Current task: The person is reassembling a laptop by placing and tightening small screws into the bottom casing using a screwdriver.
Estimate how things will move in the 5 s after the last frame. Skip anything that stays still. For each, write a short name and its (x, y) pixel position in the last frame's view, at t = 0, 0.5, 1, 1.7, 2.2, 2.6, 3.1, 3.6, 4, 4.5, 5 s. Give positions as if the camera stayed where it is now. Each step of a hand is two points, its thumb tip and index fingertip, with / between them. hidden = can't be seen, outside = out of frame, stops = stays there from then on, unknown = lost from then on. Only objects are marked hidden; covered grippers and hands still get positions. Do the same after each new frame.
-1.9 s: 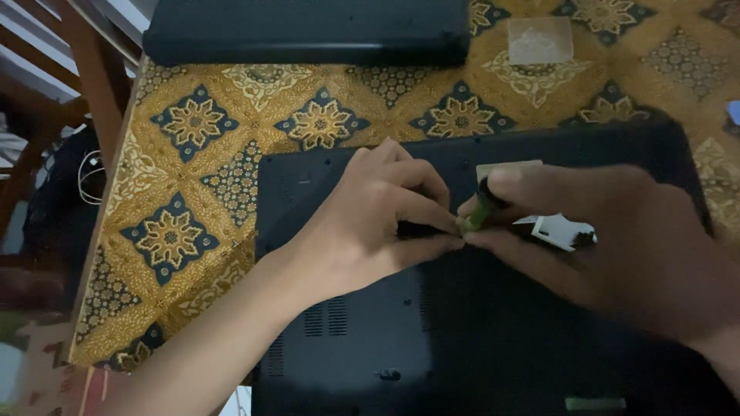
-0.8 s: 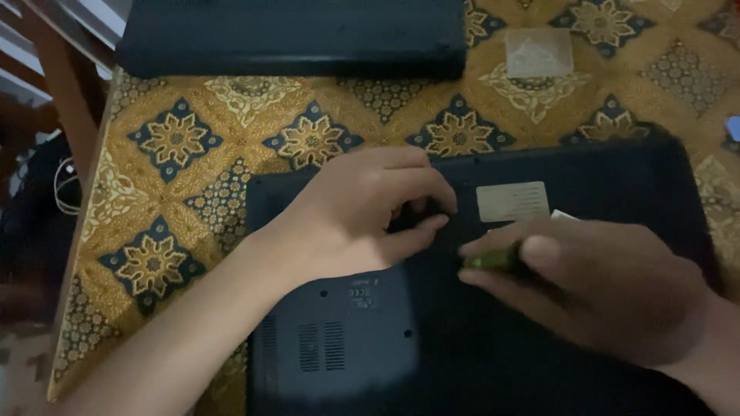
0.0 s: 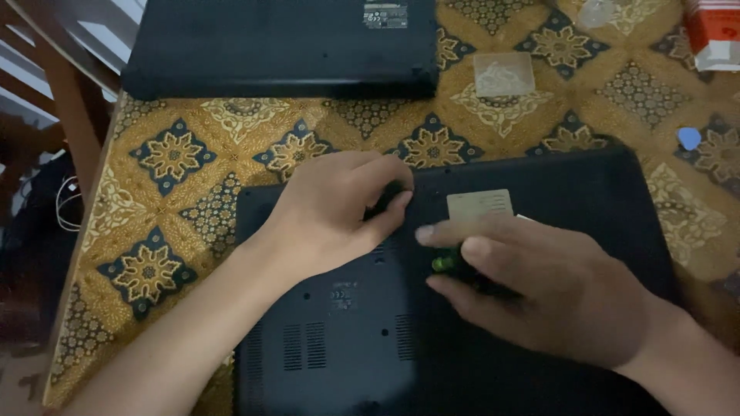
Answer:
green screwdriver with black cap: (446, 262) (449, 253) (452, 256) (451, 265) (464, 249) (625, 192) (593, 196) (603, 191) (548, 112) (485, 98) (482, 103)
left hand: (406, 197)/(405, 193) (403, 197)/(403, 194) (407, 201)/(400, 205) (403, 200)/(405, 196) (405, 199)/(406, 192) (403, 195)/(405, 191) (404, 193)/(407, 190) (401, 196)/(404, 192) (399, 186)/(407, 177) (399, 187)/(428, 168) (407, 191)/(433, 161)
right hand: (454, 298)/(475, 232) (451, 290)/(432, 232) (465, 290)/(438, 213) (448, 292)/(437, 230) (462, 270)/(449, 239) (593, 231)/(628, 100) (575, 232)/(568, 189) (581, 234)/(605, 141) (517, 155)/(563, 69) (465, 145)/(496, 47) (466, 148)/(492, 54)

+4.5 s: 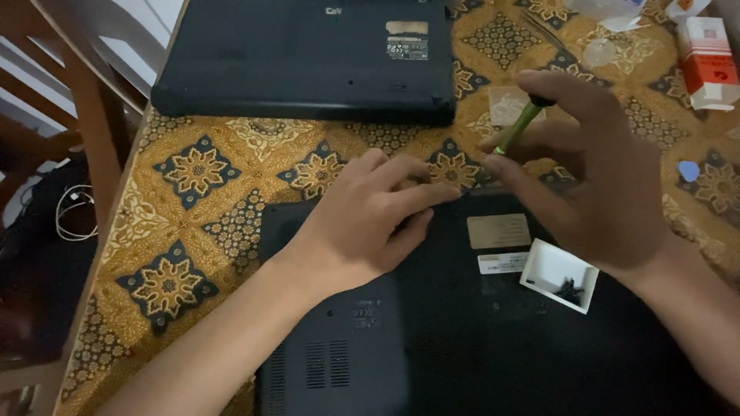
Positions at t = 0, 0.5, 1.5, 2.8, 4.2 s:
green screwdriver with black cap: (515, 129) (511, 134) (514, 137) (491, 167) (499, 165)
left hand: (427, 208)/(457, 192) (435, 213)/(460, 185) stops
right hand: (492, 171)/(528, 85) (492, 174)/(523, 91) (490, 173)/(529, 95) (488, 192)/(474, 140) (486, 189)/(495, 134)

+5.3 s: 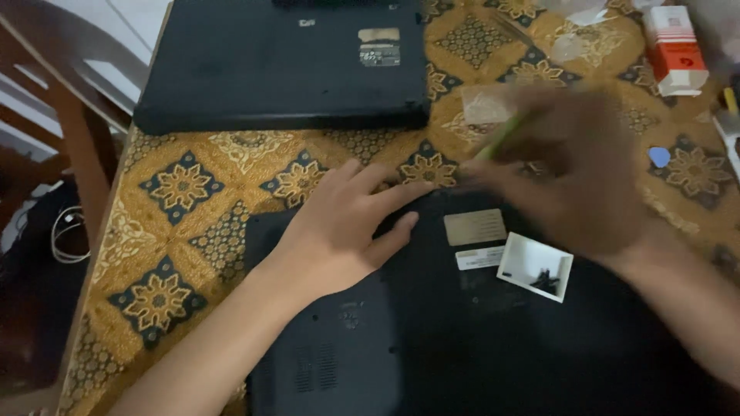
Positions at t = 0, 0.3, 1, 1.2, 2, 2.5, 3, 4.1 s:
green screwdriver with black cap: (499, 141) (706, 131) (613, 220) (603, 226) (528, 168) (293, 147) (278, 169) (296, 188)
left hand: (414, 215)/(430, 182) (414, 213)/(428, 179) (419, 215)/(424, 185) (420, 214)/(424, 186) (281, 176)/(320, 160) (274, 227)/(290, 205) (285, 232)/(297, 216) (294, 225)/(306, 219)
right hand: (472, 166)/(498, 128) (677, 146)/(668, 141) (596, 264)/(613, 158) (594, 274)/(608, 171) (509, 218)/(545, 94) (295, 187)/(272, 99) (285, 205)/(254, 124) (301, 224)/(280, 146)

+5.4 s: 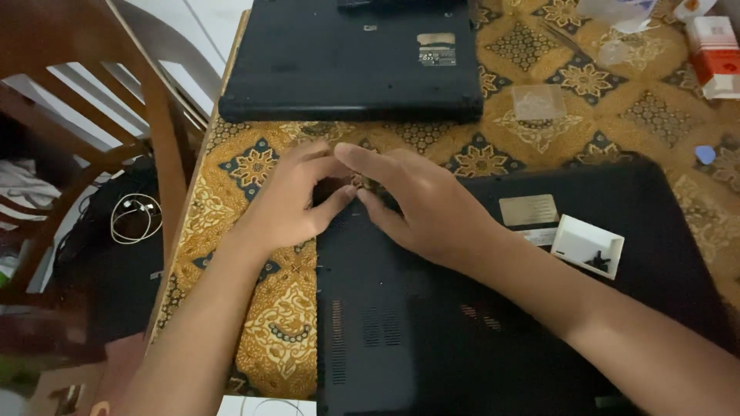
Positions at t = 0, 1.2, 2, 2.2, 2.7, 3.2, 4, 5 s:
green screwdriver with black cap: (362, 179) (377, 171) (372, 165) (376, 168) (536, 80) (674, 199) (508, 142) (493, 166)
left hand: (354, 184)/(352, 186) (354, 191)/(345, 193) (355, 190)/(349, 190) (355, 190)/(348, 189) (337, 175)/(336, 187) (303, 150)/(317, 161) (312, 145)/(318, 157) (315, 148)/(327, 157)
right hand: (364, 195)/(346, 148) (369, 189)/(367, 131) (368, 187)/(360, 126) (373, 190)/(366, 131) (494, 132)/(536, 4) (600, 289)/(611, 217) (491, 184)/(449, 150) (481, 186)/(456, 153)

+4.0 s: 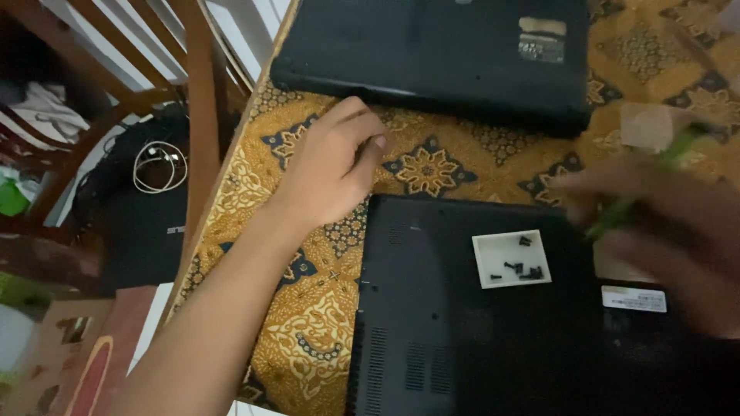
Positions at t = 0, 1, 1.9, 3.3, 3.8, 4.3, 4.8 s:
green screwdriver with black cap: (642, 185) (601, 204) (625, 193) (522, 163) (397, 155) (384, 153) (384, 161)
left hand: (377, 139)/(381, 154) (381, 143)/(393, 156) (439, 199)/(435, 181) (451, 216)/(437, 210) (389, 214)/(378, 216) (387, 206)/(391, 208) (373, 219)/(389, 206)
right hand: (600, 230)/(553, 177) (577, 225)/(552, 179) (594, 211)/(584, 163) (468, 210)/(465, 178) (384, 189)/(364, 117) (382, 190)/(371, 107) (383, 195)/(372, 127)

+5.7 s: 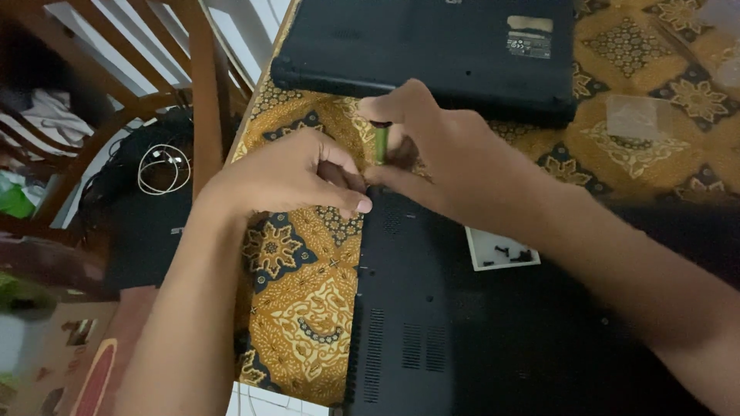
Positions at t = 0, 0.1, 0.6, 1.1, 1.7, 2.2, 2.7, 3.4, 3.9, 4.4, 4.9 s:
green screwdriver with black cap: (380, 144) (374, 148) (378, 149) (382, 149) (375, 150) (579, 127) (603, 170) (597, 183) (597, 189) (588, 199) (576, 213)
small black screw: hidden hidden hidden hidden hidden hidden hidden (521, 228) (499, 237) (488, 244) (473, 245)
left hand: (373, 210)/(360, 215) (374, 211)/(362, 215) (373, 209)/(361, 214) (370, 209)/(366, 209) (370, 210)/(361, 212) (415, 178)/(401, 172) (489, 230)/(495, 212) (485, 228)/(494, 210) (497, 252)/(503, 232) (491, 254)/(490, 243) (485, 258)/(474, 253)
right hand: (376, 180)/(365, 110) (373, 184)/(361, 118) (377, 179)/(361, 115) (390, 176)/(376, 108) (372, 178)/(365, 119) (540, 165)/(583, 84) (587, 204)/(646, 116) (582, 217)/(645, 129) (573, 220)/(657, 125) (553, 216)/(546, 180) (529, 240)/(529, 193)

